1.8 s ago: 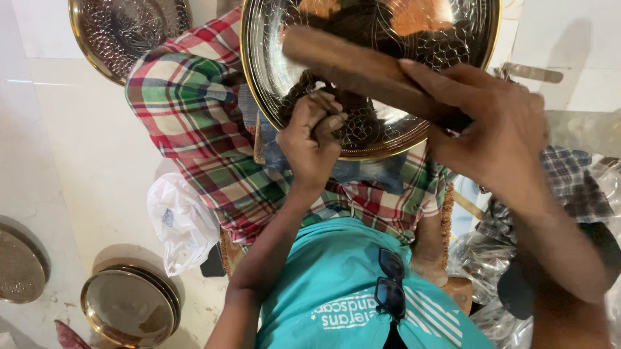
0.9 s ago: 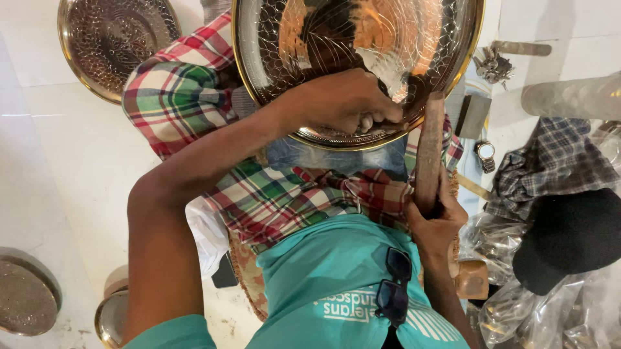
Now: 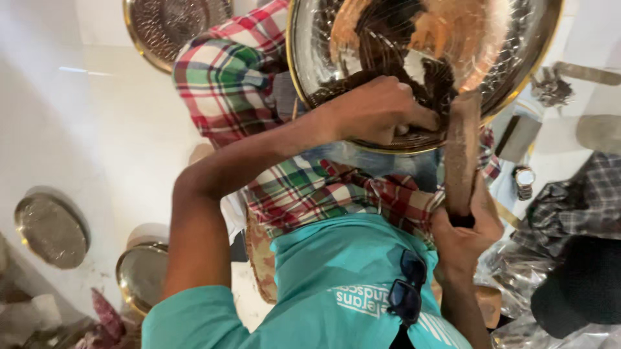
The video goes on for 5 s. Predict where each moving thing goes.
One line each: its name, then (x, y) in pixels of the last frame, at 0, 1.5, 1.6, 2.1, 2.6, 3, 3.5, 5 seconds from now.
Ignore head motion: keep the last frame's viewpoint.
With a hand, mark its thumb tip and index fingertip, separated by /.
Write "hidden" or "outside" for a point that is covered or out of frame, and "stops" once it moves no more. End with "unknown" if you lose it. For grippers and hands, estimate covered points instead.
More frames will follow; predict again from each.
wooden striking stick: (462, 163) (419, 83) (415, 77) (438, 105) (508, 173) (484, 207) (464, 185) (430, 110)
small metal chisel: (425, 128) (368, 104) (368, 107) (385, 124) (414, 137) (419, 156) (432, 151) (373, 117)
left hand: (397, 122)/(440, 123) (366, 125)/(370, 101) (365, 123)/(371, 103) (375, 133)/(400, 107) (394, 138)/(428, 133) (391, 140)/(422, 153) (404, 138)/(426, 140) (368, 128)/(372, 105)
right hand: (436, 205)/(473, 170) (453, 130)/(444, 65) (454, 125)/(429, 62) (476, 146)/(473, 90) (450, 209)/(488, 180) (430, 208)/(461, 198) (424, 209)/(471, 194) (464, 165)/(467, 105)

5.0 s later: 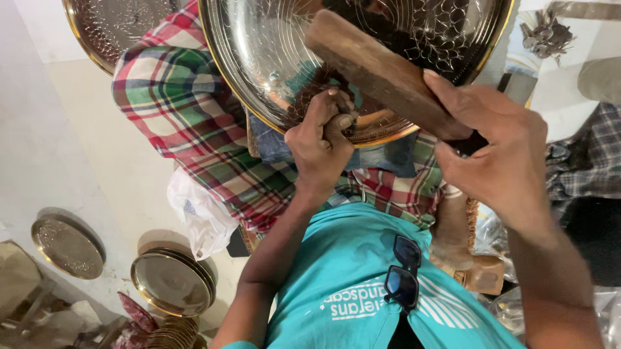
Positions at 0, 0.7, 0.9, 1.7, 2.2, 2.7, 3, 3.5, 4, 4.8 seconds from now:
wooden striking stick: (398, 87) (430, 59) (438, 74) (442, 162) (488, 195) (468, 152) (458, 152) (446, 173) (443, 129) (399, 64)
small metal chisel: (340, 101) (359, 100) (377, 102) (398, 143) (397, 152) (414, 122) (410, 131) (404, 140) (379, 125) (341, 102)
left hand: (337, 113)/(335, 89) (340, 129)/(357, 97) (346, 125)/(372, 94) (369, 142)/(385, 129) (379, 144)/(391, 145) (385, 120)/(421, 115) (385, 130)/(400, 121) (383, 132)/(411, 132) (374, 129)/(403, 104) (342, 115)/(343, 96)
right hand: (443, 144)/(437, 77) (451, 115)/(425, 31) (460, 139)/(461, 64) (420, 194)/(447, 174) (428, 188)/(461, 180) (421, 185)/(455, 158) (420, 188)/(456, 158) (430, 197)/(457, 181) (461, 166)/(480, 131) (451, 117)/(435, 43)

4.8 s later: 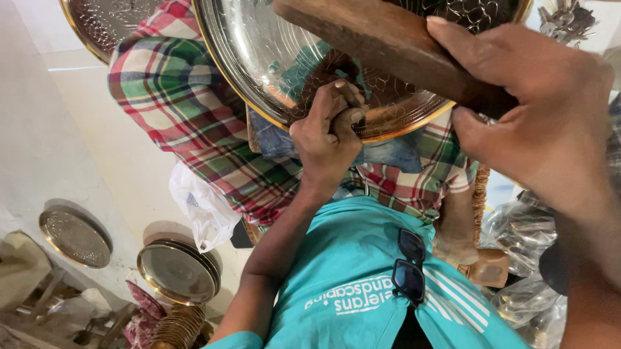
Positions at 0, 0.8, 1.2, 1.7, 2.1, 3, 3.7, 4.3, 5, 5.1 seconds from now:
wooden striking stick: (408, 53) (476, 54) (476, 84) (488, 149) (498, 175) (498, 175) (466, 77) (415, 57) (406, 39) (418, 68)
small metal chisel: (345, 93) (380, 91) (402, 104) (406, 121) (409, 130) (419, 123) (397, 93) (349, 92) (354, 94) (359, 93)
left hand: (346, 106)/(347, 86) (352, 115)/(372, 92) (376, 124)/(401, 99) (377, 124)/(417, 113) (377, 127)/(415, 122) (379, 110)/(421, 112) (363, 117)/(390, 86) (347, 103)/(352, 83) (350, 110)/(360, 91) (351, 116)/(366, 94)
right hand: (462, 110)/(448, 31) (458, 103)/(457, 21) (476, 157)/(492, 96) (451, 185)/(495, 152) (443, 193)/(475, 171) (446, 195)/(474, 176) (491, 141)/(489, 74) (474, 118)/(443, 33) (454, 91)/(407, 15) (474, 105)/(421, 35)

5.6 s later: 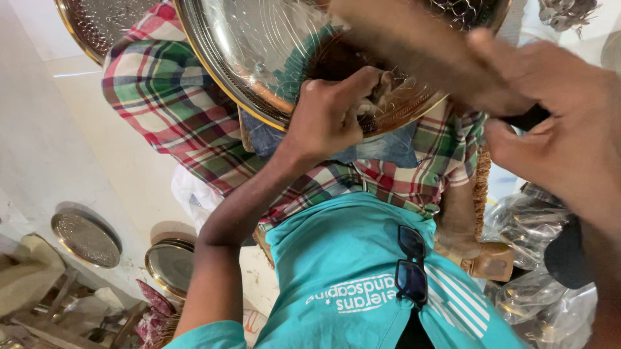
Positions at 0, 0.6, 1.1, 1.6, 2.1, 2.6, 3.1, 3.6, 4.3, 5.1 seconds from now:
wooden striking stick: (446, 60) (469, 84) (419, 43) (454, 56) (493, 140) (495, 173) (483, 98) (462, 75) (481, 50) (469, 149)
small metal chisel: (380, 84) (350, 68) (361, 87) (390, 86) (422, 113) (418, 124) (405, 97) (358, 79) (386, 77) (414, 106)
left hand: (351, 113)/(374, 81) (353, 95)/(359, 72) (355, 101)/(358, 74) (359, 109)/(384, 84) (381, 111)/(425, 101) (376, 117)/(420, 115) (374, 118)/(404, 91) (355, 95)/(367, 75) (355, 104)/(379, 68) (397, 115)/(421, 99)
right hand: (497, 120)/(497, 44) (467, 146)/(499, 89) (456, 97)/(441, 10) (484, 119)/(489, 32) (458, 186)/(497, 148) (456, 193)/(495, 173) (488, 156)/(512, 97) (469, 136)/(490, 78) (483, 108)/(473, 25) (459, 191)/(489, 162)

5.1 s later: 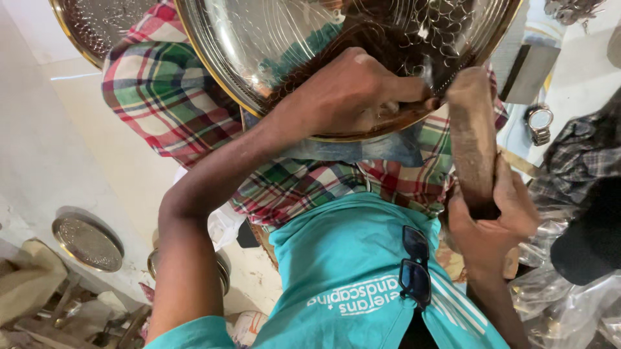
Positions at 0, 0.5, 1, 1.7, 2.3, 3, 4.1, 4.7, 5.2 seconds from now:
wooden striking stick: (474, 147) (501, 172) (481, 104) (443, 76) (462, 138) (476, 91) (382, 27) (409, 44) (429, 43)
small metal chisel: (419, 105) (429, 120) (403, 91) (410, 99) (416, 106) (401, 85) (339, 89) (367, 85) (378, 84)
left hand: (402, 114)/(425, 98) (403, 113)/(445, 118) (373, 108)/(415, 78) (363, 112)/(380, 78) (395, 108)/(426, 97) (367, 107)/(399, 72) (340, 94)/(343, 84) (357, 117)/(365, 87) (354, 108)/(375, 79)
right hand: (464, 190)/(494, 160) (454, 196)/(483, 179) (515, 156)/(545, 102) (505, 128)/(485, 52) (433, 181)/(466, 144) (499, 141)/(535, 82) (453, 72)/outside (472, 85)/(429, 7) (488, 117)/(450, 43)

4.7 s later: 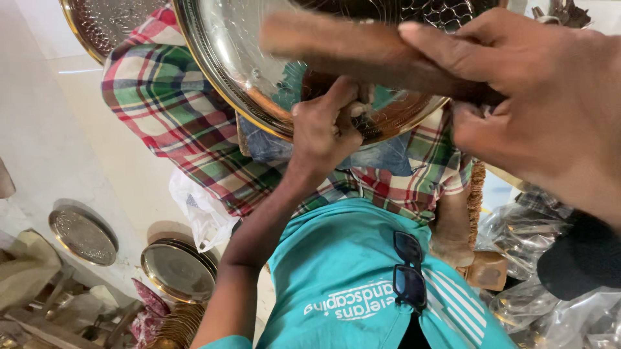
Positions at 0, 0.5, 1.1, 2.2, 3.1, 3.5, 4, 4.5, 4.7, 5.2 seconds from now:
wooden striking stick: (398, 60) (418, 59) (457, 145) (454, 99) (364, 52) (366, 41) (385, 33) (457, 35) (396, 23) (478, 87)
small metal chisel: (361, 95) (372, 95) (403, 103) (380, 91) (333, 94) (340, 86) (350, 78) (331, 70) (323, 67) (387, 72)
left hand: (351, 126)/(359, 97) (348, 117)/(368, 90) (365, 95)/(416, 86) (349, 107)/(379, 76) (335, 102)/(337, 98) (335, 95)/(340, 81) (340, 100)/(344, 75) (352, 102)/(358, 77) (329, 78)/(332, 68) (351, 90)/(386, 57)
right hand: (457, 102)/(416, 26) (473, 132)/(437, 60) (423, 187)/(461, 153) (486, 153)/(510, 93) (447, 93)/(364, 25) (443, 88)/(378, 10) (421, 81)/(344, 5) (449, 69)/(385, 19) (436, 83)/outside (470, 139)/(507, 87)

